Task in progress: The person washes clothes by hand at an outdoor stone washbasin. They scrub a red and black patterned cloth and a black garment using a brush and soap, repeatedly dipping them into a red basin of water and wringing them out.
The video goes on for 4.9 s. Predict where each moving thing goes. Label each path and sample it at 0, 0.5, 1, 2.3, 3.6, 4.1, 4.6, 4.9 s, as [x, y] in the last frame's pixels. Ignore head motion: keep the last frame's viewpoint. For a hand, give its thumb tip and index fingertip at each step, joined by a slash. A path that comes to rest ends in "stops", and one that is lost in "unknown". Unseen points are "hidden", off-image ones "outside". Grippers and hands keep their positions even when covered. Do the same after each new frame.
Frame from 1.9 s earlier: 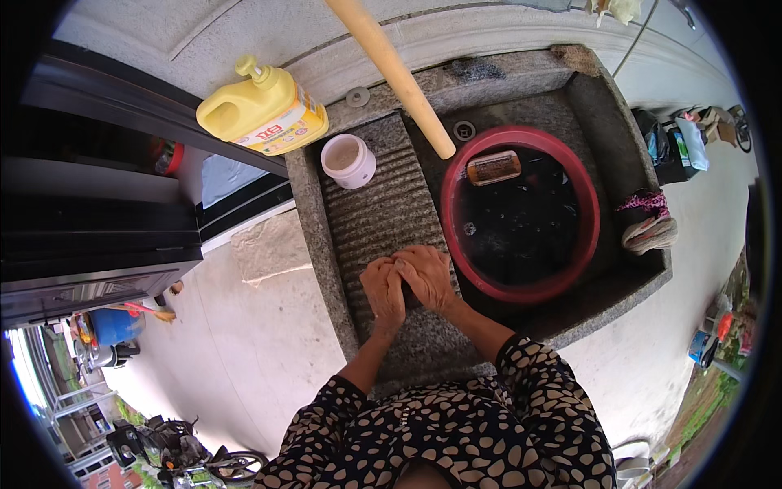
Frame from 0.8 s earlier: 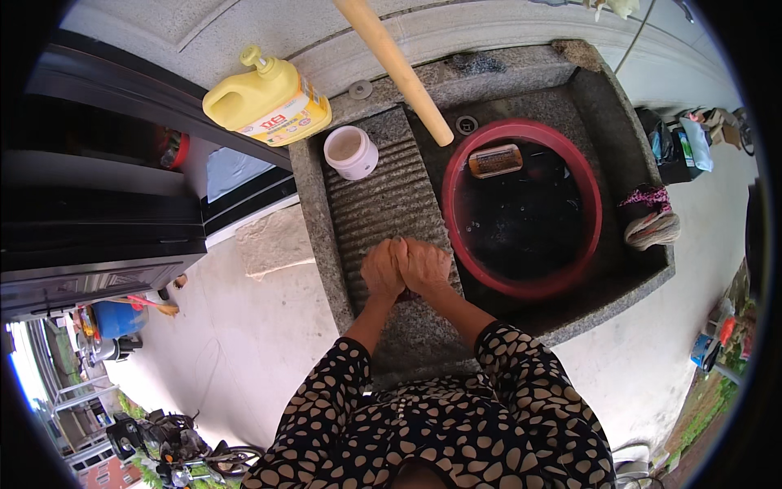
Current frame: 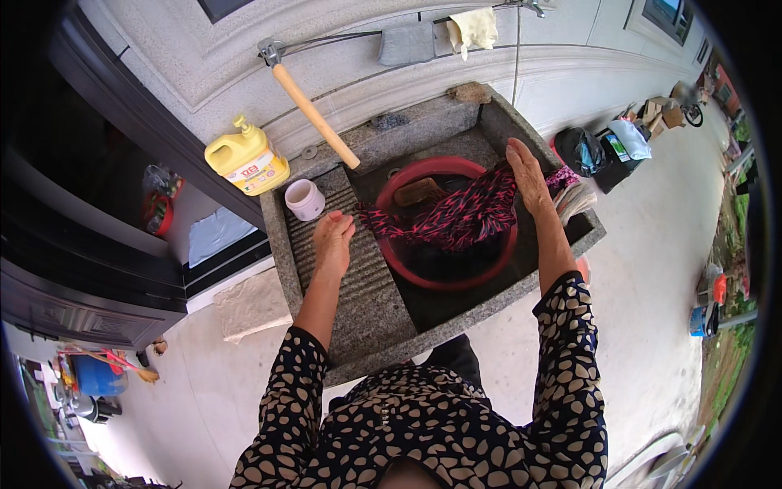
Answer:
red and black patterned cloth: [450, 220] [447, 226] [441, 251] [420, 210] [434, 229] [433, 224] [408, 234] [435, 213]
left hand: [347, 218]/[341, 213] [422, 233]/[409, 211] [427, 271]/[416, 256] [397, 215]/[411, 213] [409, 229]/[404, 235] [400, 223]/[421, 221] [403, 221]/[416, 220] [410, 216]/[398, 212]
right hand: [509, 151]/[506, 140] [468, 209]/[474, 190] [451, 233]/[460, 215] [390, 218]/[407, 212] [461, 208]/[458, 201] [399, 241]/[408, 235] [412, 214]/[422, 218] [469, 209]/[467, 195]

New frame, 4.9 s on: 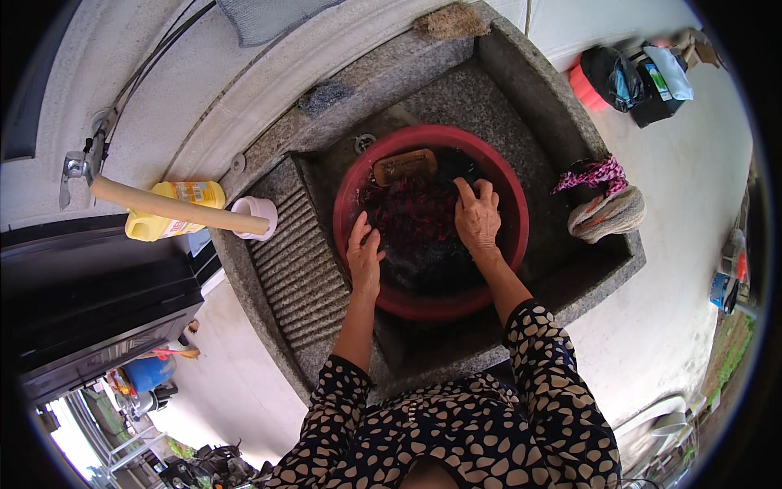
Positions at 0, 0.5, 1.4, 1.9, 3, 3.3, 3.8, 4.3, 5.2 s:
red and black patterned cloth: [413, 213] [402, 220] [367, 264] [370, 245] [405, 213] [416, 230] [390, 259] [389, 265] [428, 231]
left hand: [378, 228]/[366, 214] [370, 224]/[387, 225] [345, 276]/[364, 255] [341, 230]/[368, 223] [402, 230]/[380, 220] [399, 240]/[387, 236] [357, 233]/[385, 226] [363, 260]/[385, 252] [380, 240]/[374, 241]
right hand: [462, 200]/[458, 180] [425, 213]/[421, 203] [337, 291]/[345, 281] [370, 261]/[373, 250] [428, 218]/[434, 205] [439, 215]/[438, 203] [350, 303]/[360, 297] [367, 274]/[381, 278] [468, 180]/[458, 184]

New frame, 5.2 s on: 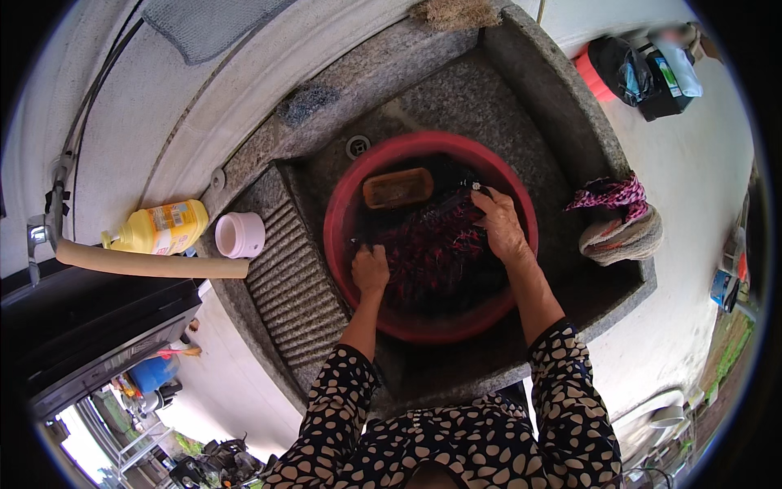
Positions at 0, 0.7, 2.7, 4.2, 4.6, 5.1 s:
red and black patterned cloth: [430, 242] [393, 319] [387, 366] [432, 273] [361, 305] [317, 317]
left hand: [378, 248]/[372, 249] [303, 319]/[314, 305] [308, 378]/[299, 374] [364, 275]/[358, 267] [264, 305]/[301, 285] [231, 356]/[259, 340]
right hand: [475, 191]/[464, 195] [501, 294]/[496, 277] [544, 308]/[553, 299] [479, 225]/[482, 226] [399, 243]/[393, 213] [368, 281]/[365, 270]

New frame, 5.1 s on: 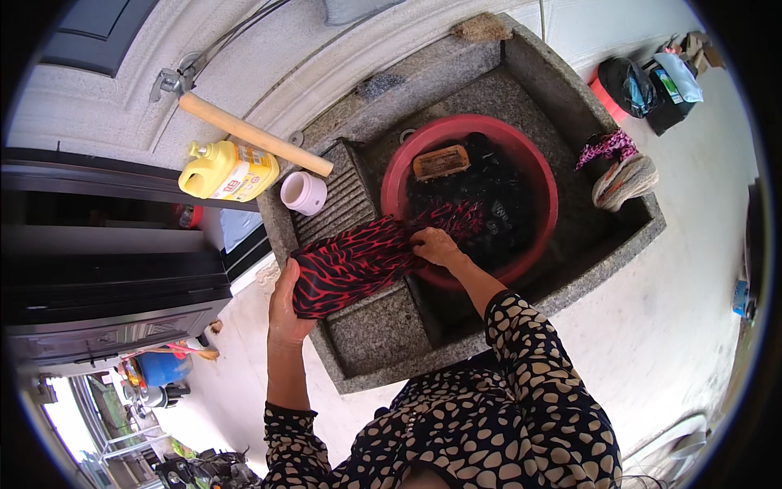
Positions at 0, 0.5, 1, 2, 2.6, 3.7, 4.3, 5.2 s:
red and black patterned cloth: [367, 259] [407, 235] [415, 257] [421, 193] [460, 245] [407, 209] [458, 212] [441, 221]
left hand: [287, 258]/[317, 251] [325, 263]/[345, 254] [361, 275]/[384, 271] [293, 213]/[307, 194] [407, 288]/[403, 307] [204, 229]/[225, 219] [431, 220]/[409, 212] [409, 223]/[429, 223]
right hand: [411, 247]/[409, 240] [511, 178]/[509, 181] [435, 226]/[445, 223] [548, 90]/[551, 89] [506, 251]/[512, 240] [589, 48]/[601, 41] [479, 196]/[477, 177] [390, 247]/[397, 238]

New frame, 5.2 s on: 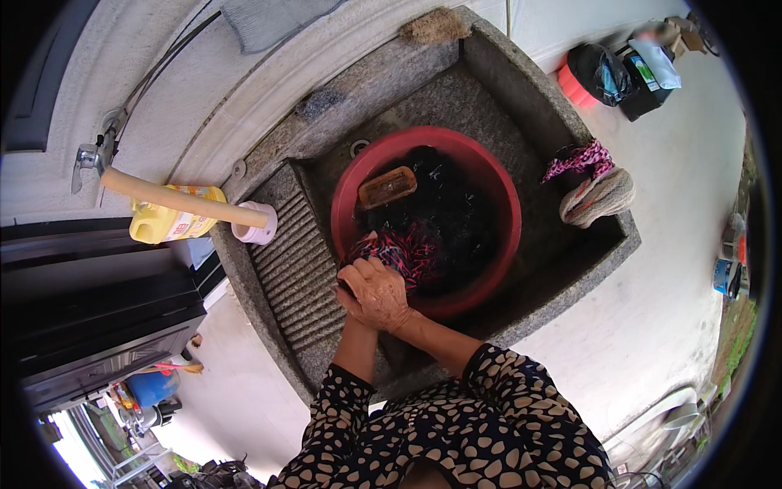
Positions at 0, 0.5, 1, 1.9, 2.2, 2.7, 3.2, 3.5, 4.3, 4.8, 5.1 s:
red and black patterned cloth: [393, 254] [400, 263] [417, 258] [399, 234] [411, 243] [354, 264] [202, 385] [313, 313] [321, 309] [324, 300] [331, 320]
left hand: [362, 257]/[382, 256] [391, 248]/[404, 244] [399, 270]/[393, 253] [338, 237]/[338, 254] [411, 280]/[396, 268] [295, 285]/[283, 283] [153, 398]/[138, 403] [337, 362]/[321, 357] [359, 351]/[350, 331] [337, 347]/[330, 335] [344, 359]/[342, 350]
right hand: [342, 288]/[348, 279] [407, 211]/[418, 223] [436, 242]/[419, 228] [451, 211]/[451, 201] [443, 244]/[437, 237] [415, 226]/[419, 212] [231, 372]/[223, 361] [330, 310]/[337, 295] [291, 277]/[279, 276] [298, 260]/[303, 254] [312, 291]/[321, 286]

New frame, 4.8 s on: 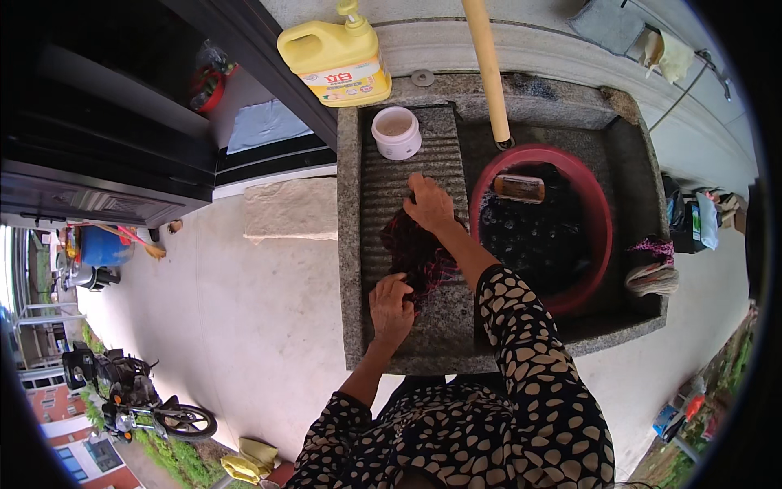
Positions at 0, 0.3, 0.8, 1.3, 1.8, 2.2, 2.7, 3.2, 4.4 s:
red and black patterned cloth: [415, 248] [416, 271] [426, 263] [424, 268] [425, 274] [422, 264] [414, 260] [411, 254] [417, 277]
left hand: [401, 303]/[406, 287] [403, 318]/[412, 307] [426, 306]/[409, 276] [443, 305]/[404, 253] [444, 301]/[402, 252] [445, 305]/[401, 248] [438, 320]/[395, 265] [438, 308]/[396, 263] [409, 257]/[412, 264]
right hand: [406, 196]/[414, 193] [408, 233]/[420, 233] [429, 209]/[432, 205] [400, 208]/[412, 202] [399, 212]/[412, 209] [406, 190]/[419, 186] [393, 201]/[403, 197] [402, 204]/[413, 200] [416, 279]/[423, 273]

